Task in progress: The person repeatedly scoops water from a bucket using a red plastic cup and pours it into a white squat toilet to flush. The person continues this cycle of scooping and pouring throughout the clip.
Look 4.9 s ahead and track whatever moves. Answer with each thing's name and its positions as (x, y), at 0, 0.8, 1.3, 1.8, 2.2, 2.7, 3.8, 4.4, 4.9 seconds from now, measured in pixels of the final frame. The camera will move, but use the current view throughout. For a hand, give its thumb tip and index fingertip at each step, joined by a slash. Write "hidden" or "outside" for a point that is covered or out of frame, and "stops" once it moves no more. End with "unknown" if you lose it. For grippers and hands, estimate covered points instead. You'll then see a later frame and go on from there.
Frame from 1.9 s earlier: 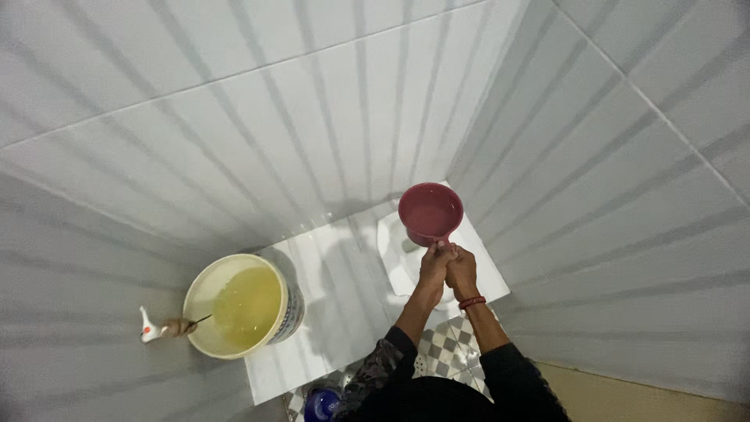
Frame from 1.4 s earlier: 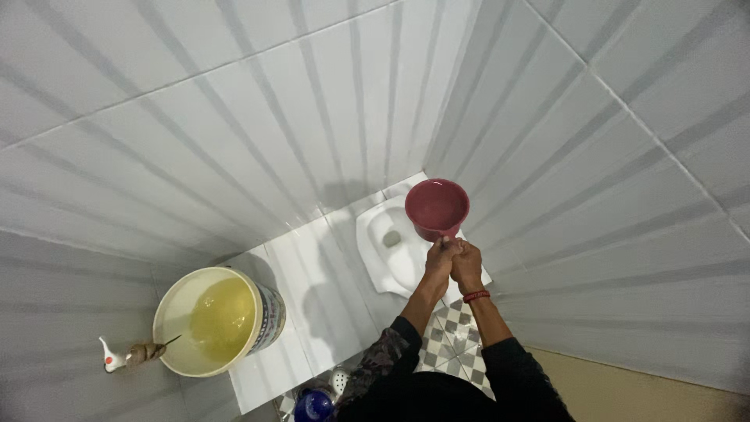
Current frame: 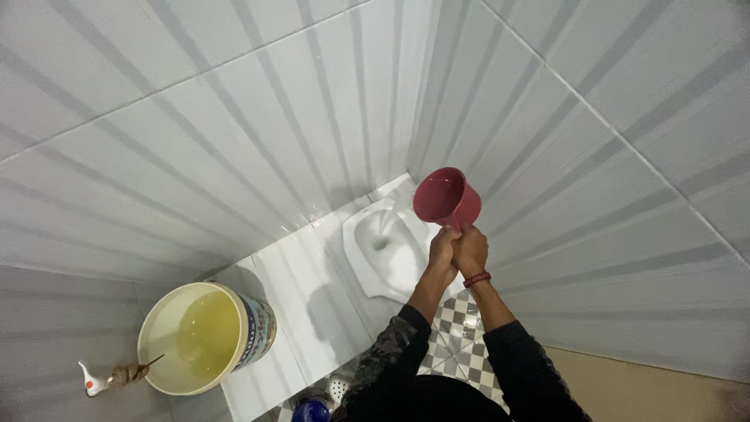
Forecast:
red plastic scoop cup with handle: (448, 198) (454, 182) (455, 169) (453, 151) (448, 140) (441, 155) (385, 183) (289, 211) (178, 273)
left hand: (457, 233)/(455, 231) (463, 224)/(457, 220) (461, 213)/(458, 211) (454, 205)/(460, 189) (453, 208)/(458, 183) (456, 212)/(453, 205) (416, 228)/(406, 214) (324, 246)/(324, 237) (226, 293)/(225, 283)
right hand: (449, 228)/(458, 239) (459, 218)/(466, 223) (453, 206)/(464, 211) (449, 200)/(461, 202) (447, 198)/(456, 196) (448, 203)/(453, 214) (399, 226)/(401, 238) (316, 252)/(319, 259) (226, 298)/(229, 303)

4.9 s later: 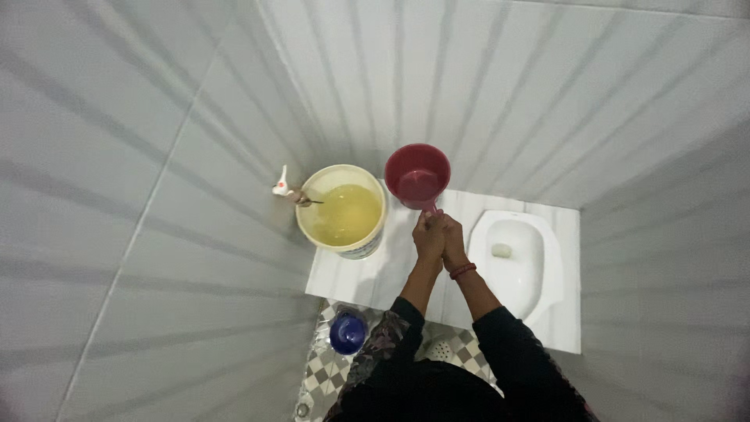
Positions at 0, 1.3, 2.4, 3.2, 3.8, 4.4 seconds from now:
red plastic scoop cup with handle: (417, 176) (374, 212) (354, 222) (365, 202) (418, 199) (486, 218)
left hand: (441, 216)/(440, 208) (375, 236)/(381, 232) (369, 229)/(378, 229) (391, 230)/(388, 228) (442, 245)/(438, 234) (506, 276)/(502, 256)
right hand: (431, 220)/(428, 225) (379, 240)/(381, 234) (372, 234)/(376, 235) (381, 231)/(385, 230) (429, 236)/(426, 238) (486, 257)/(482, 266)

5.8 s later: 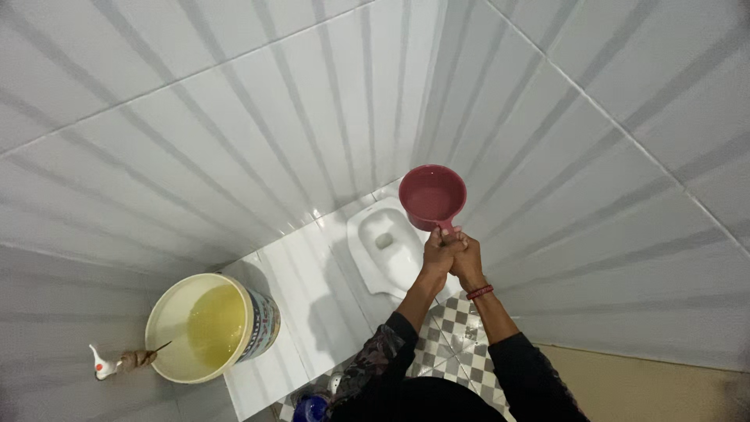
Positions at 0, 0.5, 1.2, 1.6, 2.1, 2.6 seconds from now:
red plastic scoop cup with handle: (432, 197) (443, 197) (451, 194) (455, 191) (458, 187) (458, 183)
left hand: (464, 243)/(457, 229) (472, 242)/(465, 228) (471, 234)/(466, 223) (472, 230)/(467, 223) (472, 227)/(468, 220) (470, 224)/(468, 216)
right hand: (444, 236)/(446, 245) (454, 232)/(459, 247) (456, 225)/(464, 235) (457, 223)/(466, 233) (462, 219)/(469, 226) (460, 216)/(468, 222)

